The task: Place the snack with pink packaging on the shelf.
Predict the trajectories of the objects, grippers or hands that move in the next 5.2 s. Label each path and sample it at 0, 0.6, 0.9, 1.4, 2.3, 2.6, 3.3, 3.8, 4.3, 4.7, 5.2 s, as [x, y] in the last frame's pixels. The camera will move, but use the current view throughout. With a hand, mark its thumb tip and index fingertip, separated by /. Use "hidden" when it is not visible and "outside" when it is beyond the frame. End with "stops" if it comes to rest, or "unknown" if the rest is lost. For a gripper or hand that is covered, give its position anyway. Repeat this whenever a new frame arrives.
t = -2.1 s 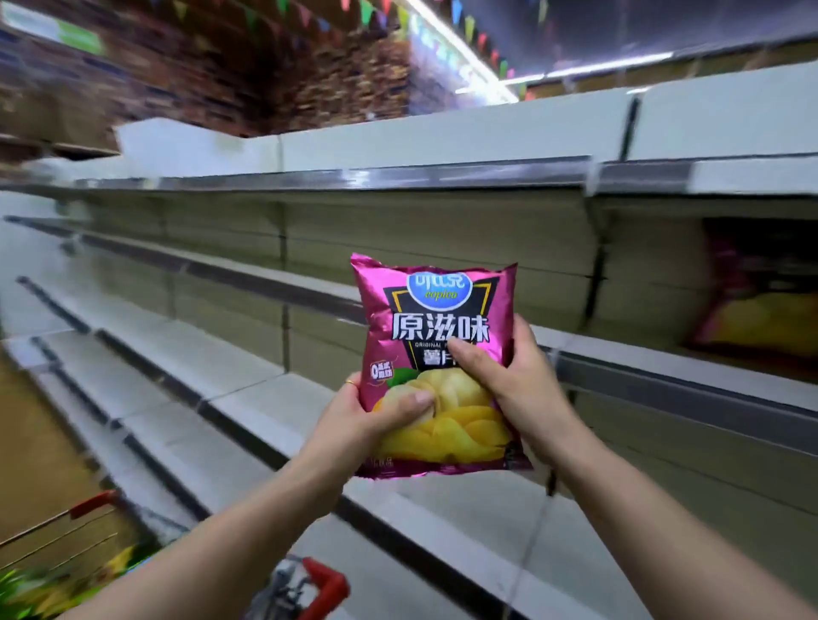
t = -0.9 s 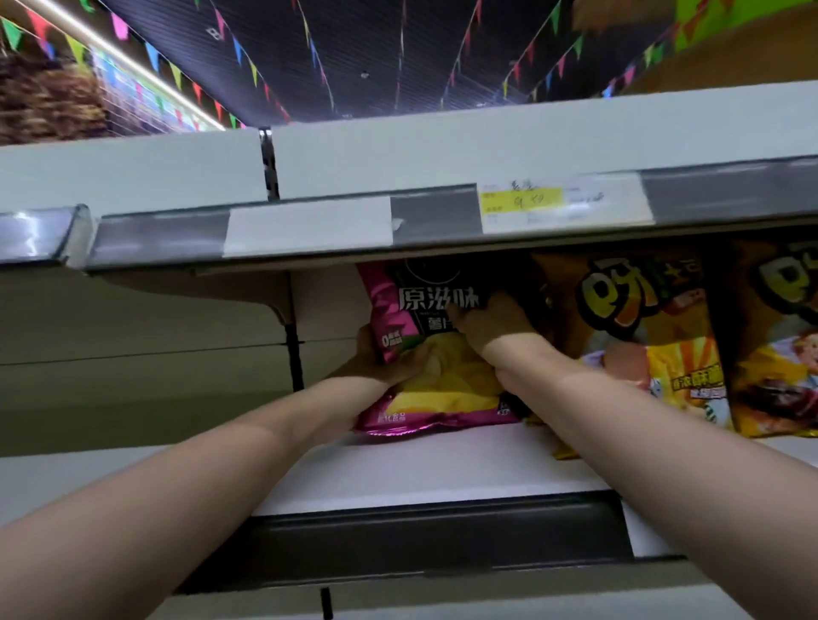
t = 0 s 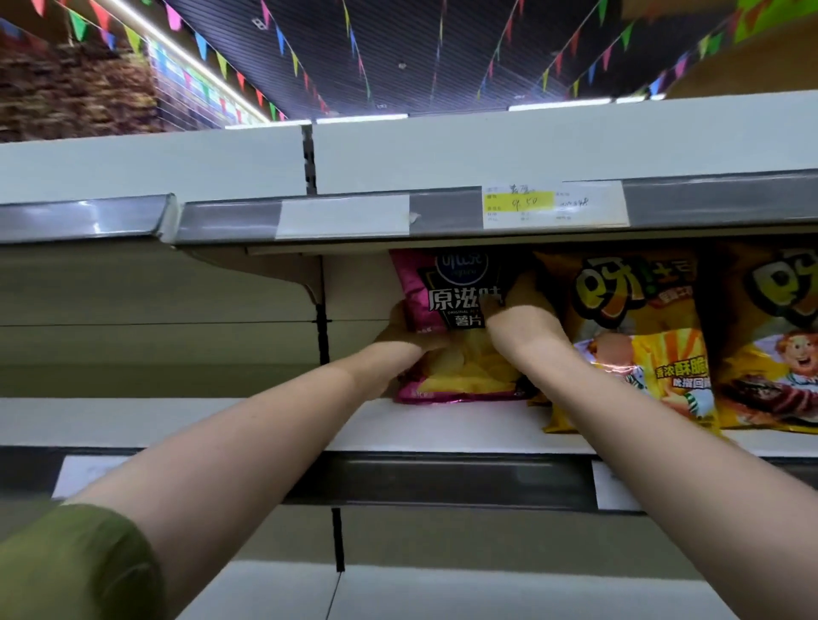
pink chip bag: hidden hidden hidden hidden hidden hidden hidden hidden outside [424, 386] [441, 344]
left hand: [463, 336]/[436, 305] [179, 448]/[137, 386] outside unknown
right hand: [485, 294]/[517, 273] [201, 403]/[215, 345] outside unknown

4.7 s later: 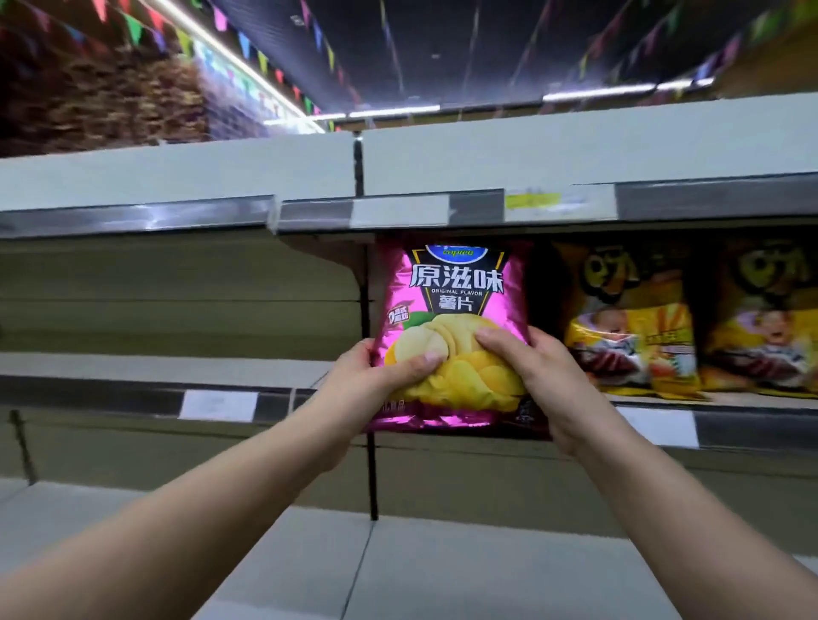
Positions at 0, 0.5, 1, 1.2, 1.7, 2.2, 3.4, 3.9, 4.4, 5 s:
pink chip bag: [454, 332] [466, 315] [475, 317] [472, 318] [453, 315] [425, 314] [433, 315] [440, 315] [421, 322] hidden
left hand: [442, 360]/[423, 343] [469, 358]/[446, 321] [482, 314]/[479, 322] [472, 312]/[478, 324] [452, 308]/[459, 319] [425, 309]/[428, 312] [439, 327]/[407, 322] [441, 329]/[364, 295] [300, 383]/[276, 358] outside
right hand: [473, 331]/[469, 327] [489, 308]/[501, 314] [533, 247]/[497, 269] [521, 264]/[500, 279] [516, 275]/[495, 283] [476, 279]/[459, 285] [435, 283]/[446, 293] [442, 287]/[469, 292] [305, 341]/[316, 311] outside

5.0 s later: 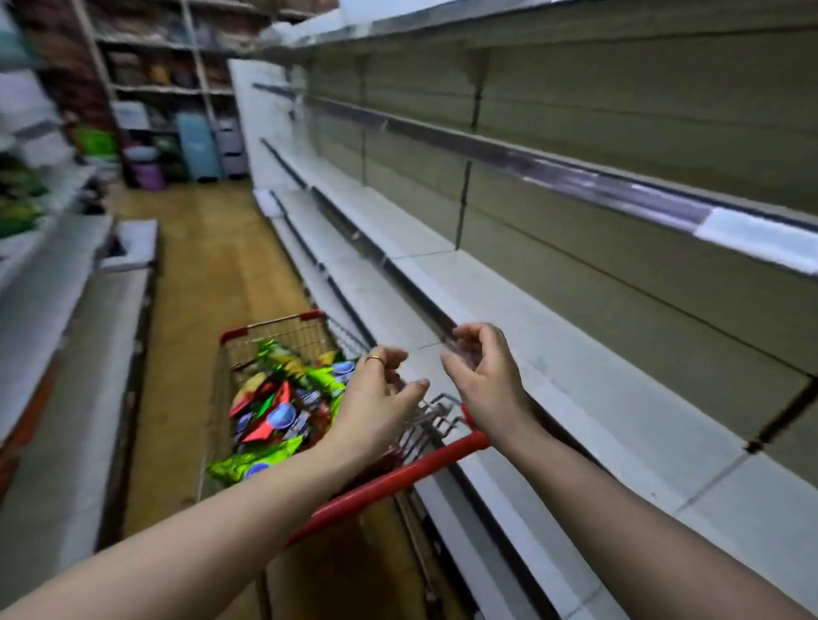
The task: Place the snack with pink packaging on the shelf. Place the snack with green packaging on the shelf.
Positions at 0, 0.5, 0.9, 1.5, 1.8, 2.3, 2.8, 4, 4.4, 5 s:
green cucumber chip bag: [253, 464] [253, 464] [253, 464] [253, 464] [253, 464] [253, 464] [253, 464] [263, 354] [264, 255] [275, 198]
shopping cart with red handle: [320, 422] [326, 430] [314, 406] [293, 359] [292, 340] [290, 333] [304, 342] stops
left hand: [425, 377]/[409, 356] [317, 544]/[277, 489] [295, 506]/[271, 482] [278, 424]/[259, 403] [272, 395]/[255, 376] [274, 353]/[253, 363] [269, 297]/[258, 297] [236, 309]/[222, 307] [263, 283]/[217, 266] [282, 230]/[269, 219]
right hand: [444, 351]/[448, 332] [419, 488]/[414, 441] [404, 466]/[397, 433] [365, 401]/[365, 370] [353, 375]/[354, 349] [340, 358]/[343, 334] [309, 290]/[310, 285] [271, 317]/[263, 322] [298, 232]/[290, 225] [268, 184]/[287, 190]

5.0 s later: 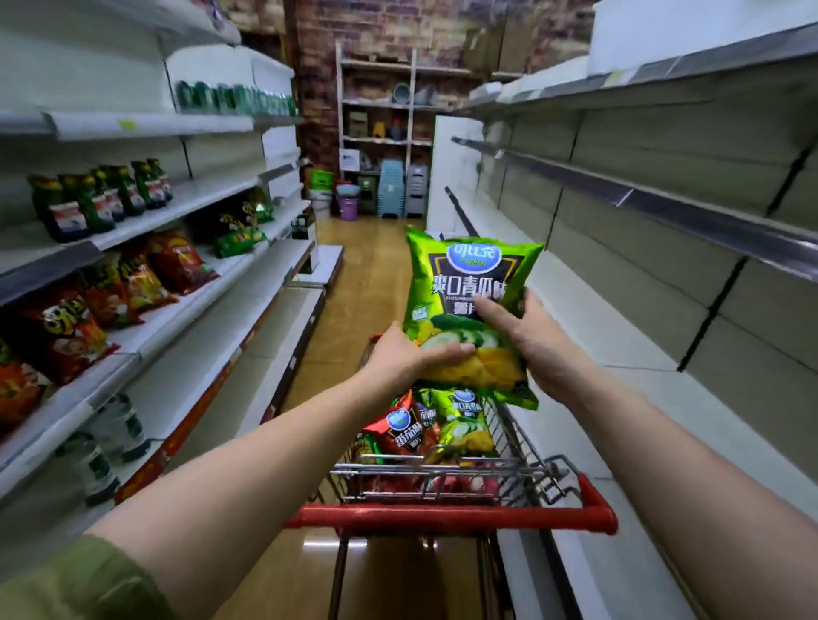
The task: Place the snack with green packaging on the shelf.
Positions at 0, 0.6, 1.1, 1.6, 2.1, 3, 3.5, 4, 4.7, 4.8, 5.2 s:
green cucumber chip bag: [470, 317] [542, 287] outside hidden hidden hidden hidden hidden hidden hidden hidden
left hand: [463, 355]/[449, 334] [505, 327]/[502, 320] outside unknown
right hand: [465, 295]/[481, 289] [540, 267]/[575, 254] unknown

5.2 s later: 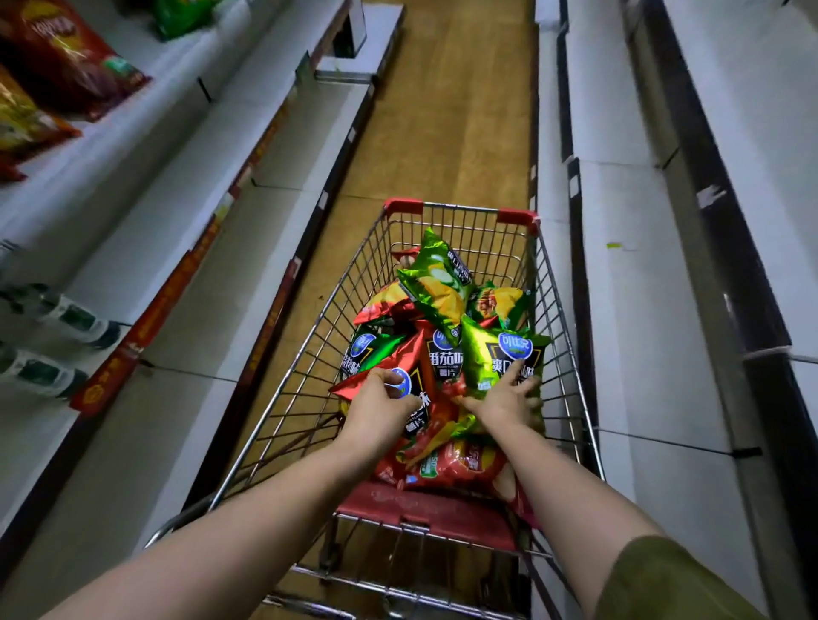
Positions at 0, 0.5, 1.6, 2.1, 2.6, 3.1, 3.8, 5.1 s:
green cucumber chip bag: [501, 373] [479, 346] hidden hidden hidden hidden hidden hidden
left hand: [418, 396]/[404, 380] [475, 426]/[428, 362] unknown
right hand: [460, 398]/[523, 358] [467, 378]/[533, 329] unknown

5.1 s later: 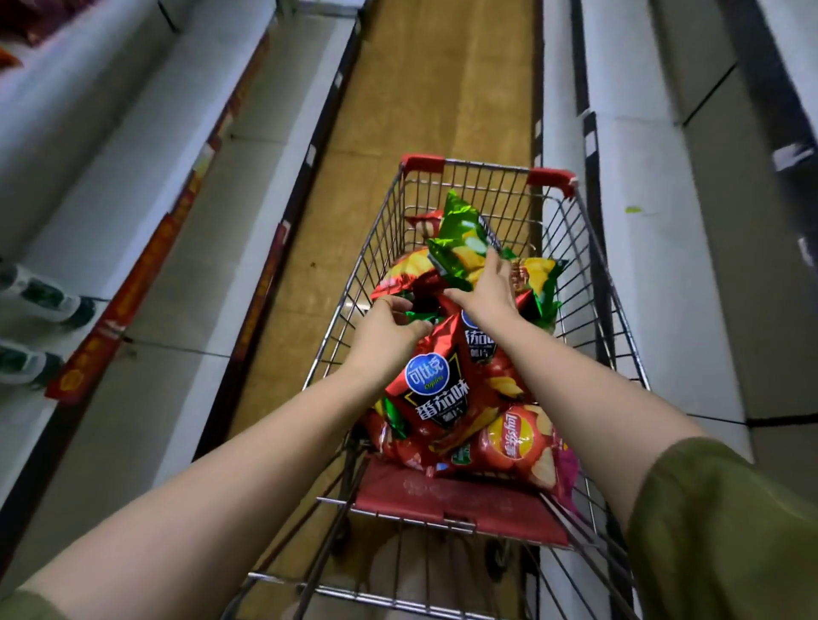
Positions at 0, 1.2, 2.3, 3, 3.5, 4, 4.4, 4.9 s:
green cucumber chip bag: [463, 245] [485, 387] hidden hidden hidden hidden hidden hidden
left hand: [429, 317]/[411, 302] [531, 467]/[476, 341] unknown
right hand: [446, 288]/[492, 246] [553, 513]/[588, 301] unknown

